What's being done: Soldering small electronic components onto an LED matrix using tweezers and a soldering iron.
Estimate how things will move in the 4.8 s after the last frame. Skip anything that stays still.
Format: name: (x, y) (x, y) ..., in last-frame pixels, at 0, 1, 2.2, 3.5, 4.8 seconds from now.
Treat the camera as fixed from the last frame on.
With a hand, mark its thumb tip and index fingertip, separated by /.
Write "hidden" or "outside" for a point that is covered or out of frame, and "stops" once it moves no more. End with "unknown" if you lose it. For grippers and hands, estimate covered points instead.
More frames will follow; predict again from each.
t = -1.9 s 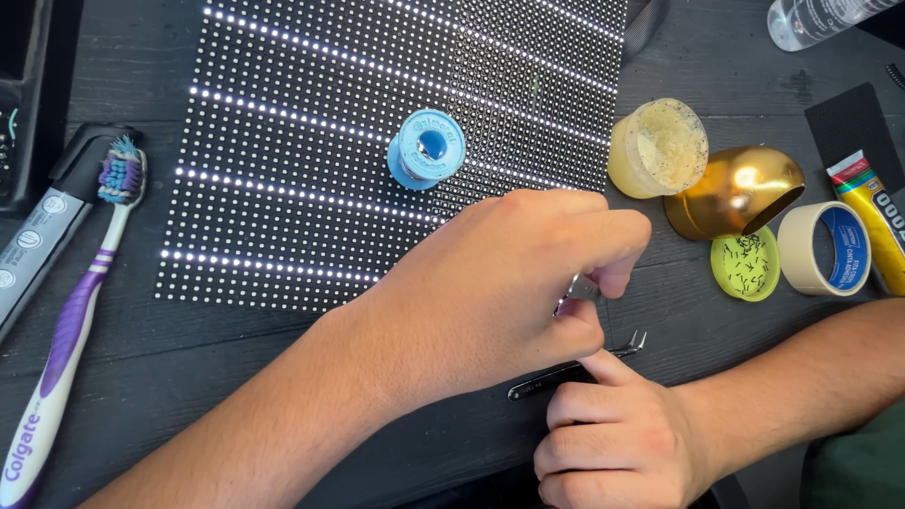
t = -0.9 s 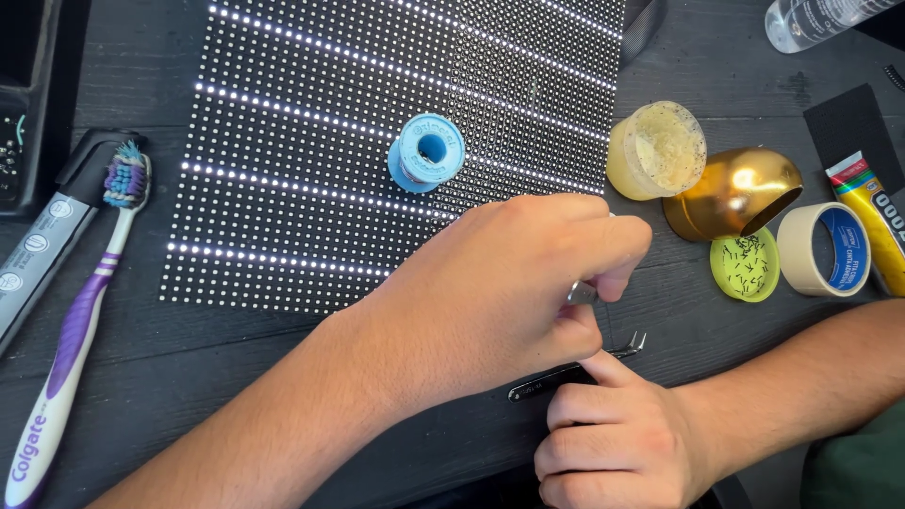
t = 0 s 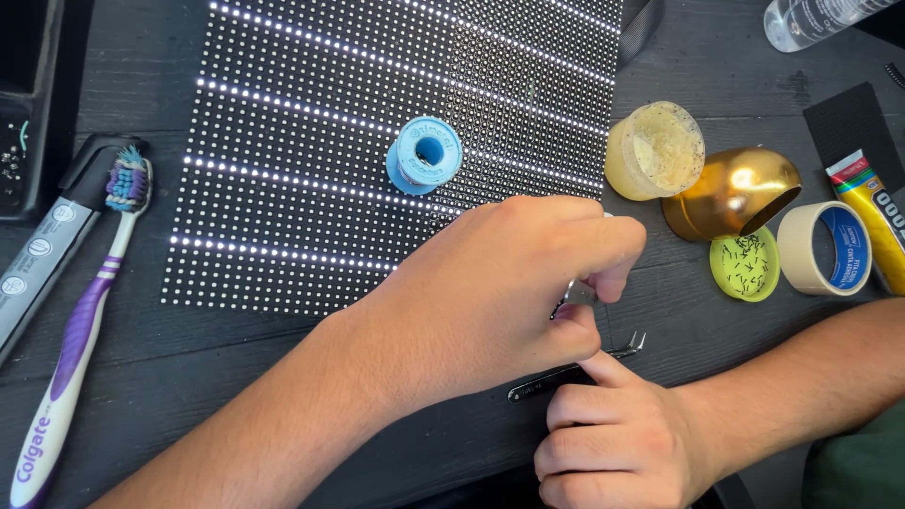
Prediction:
silver perforated tweezers: (577, 293) (579, 291) (579, 289) (640, 414) (663, 240)
left hand: (564, 308)/(595, 298) (563, 305)/(597, 298) (567, 302)/(594, 294) outside/(676, 470) (706, 253)/(713, 241)
right hand: (556, 491)/(558, 488) (557, 492)/(557, 486) (552, 491)/(555, 488) outside/(588, 508) outside

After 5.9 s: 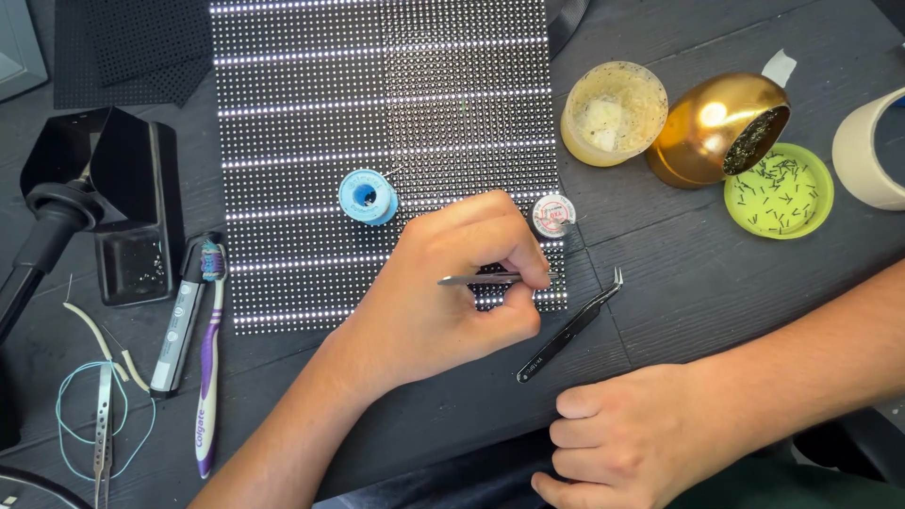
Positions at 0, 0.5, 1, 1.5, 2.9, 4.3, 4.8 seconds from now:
silver perforated tweezers: (495, 279) (497, 281) (494, 276) (494, 276) (493, 276) (486, 275) (487, 427)
left hand: (516, 285)/(531, 290) (522, 285)/(534, 293) (521, 284)/(536, 288) (519, 282)/(530, 290) (519, 282)/(530, 290) (517, 282)/(520, 290) (510, 483)/(515, 478)
right hand: (567, 491)/(539, 478) (565, 485)/(541, 478) (567, 488)/(544, 476) (564, 490)/(549, 475) (558, 491)/(547, 473) (553, 498)/(544, 477) outside/(515, 499)

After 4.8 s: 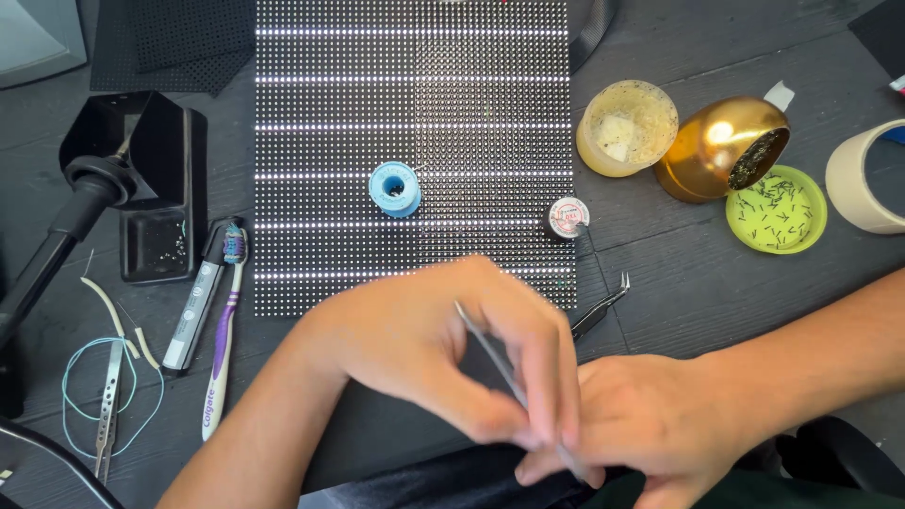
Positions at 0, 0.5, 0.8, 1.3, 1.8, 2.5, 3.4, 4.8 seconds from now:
silver perforated tweezers: (518, 389) (513, 343) (492, 247) (487, 253) (475, 267) (478, 278) stops
left hand: (538, 440)/(543, 435) (528, 398)/(534, 390) (540, 270)/(527, 262) (517, 268)/(498, 267) (499, 286)/(479, 275) (498, 295)/(475, 288) (495, 291)/(475, 281) (493, 296)/(470, 289)
right hand: outside/(526, 478) (569, 481)/(561, 473) (542, 505)/(556, 484) (515, 473)/(479, 479) (524, 478)/(500, 473) (516, 475)/(528, 464) (522, 471)/(509, 468) (517, 474)/(508, 472)

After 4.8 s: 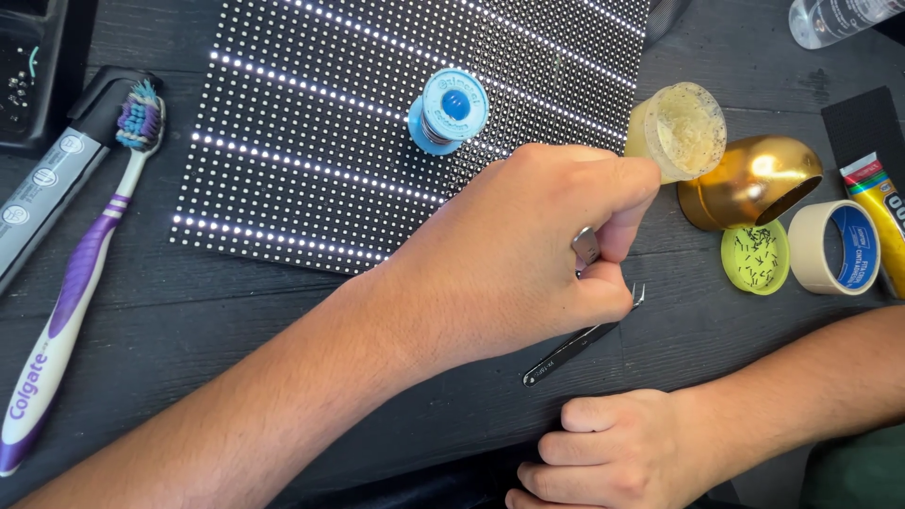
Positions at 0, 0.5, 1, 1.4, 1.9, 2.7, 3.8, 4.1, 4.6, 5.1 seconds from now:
silver perforated tweezers: (587, 247) (588, 246) (587, 249) (588, 245) (627, 363) (603, 211) (588, 235) stops
left hand: (600, 277)/(595, 261) (603, 279)/(595, 258) (601, 283)/(592, 262) (608, 280)/(590, 257) (641, 430)/(678, 425) (643, 262)/(627, 235) (599, 273)/(600, 259) stops
right hand: (528, 496)/(509, 492) (528, 496)/(512, 490) (541, 501)/(506, 493) (540, 500)/(507, 494) outside outside/(619, 496) (527, 502)/(561, 496) (521, 501)/(556, 494) (520, 499)/(546, 495) (522, 503)/(554, 493)

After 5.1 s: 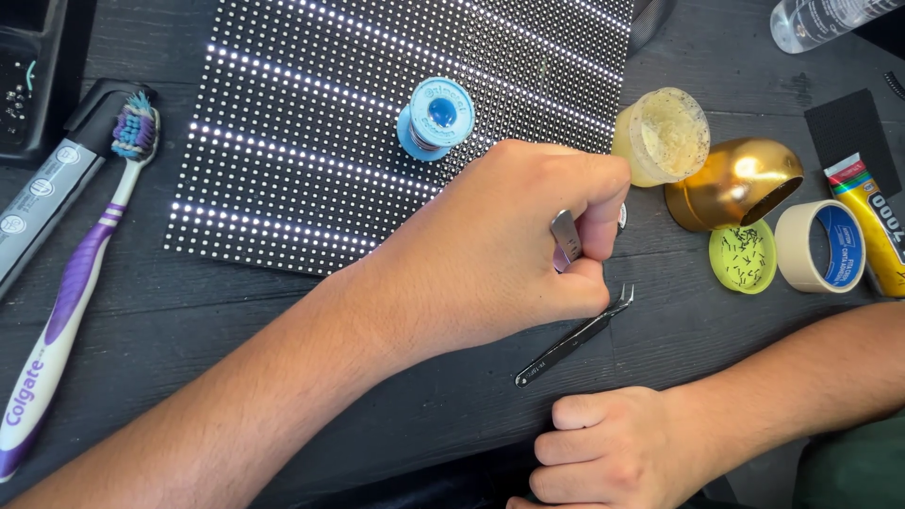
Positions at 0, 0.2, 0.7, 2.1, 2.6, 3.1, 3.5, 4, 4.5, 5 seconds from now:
left hand: (582, 278)/(582, 265) (583, 282)/(580, 264) (580, 271)/(579, 258) (601, 269)/(602, 254) (596, 264)/(597, 252) (599, 268)/(600, 257) (594, 269)/(597, 263) (594, 269)/(597, 263) (594, 279)/(594, 265) (594, 279)/(594, 265)
right hand: (514, 503)/(546, 493) (510, 502)/(560, 495) (512, 501)/(556, 493) (539, 506)/(563, 490) (561, 508)/(602, 492) (554, 506)/(594, 493) (551, 507)/(596, 493) (552, 508)/(592, 495) stops

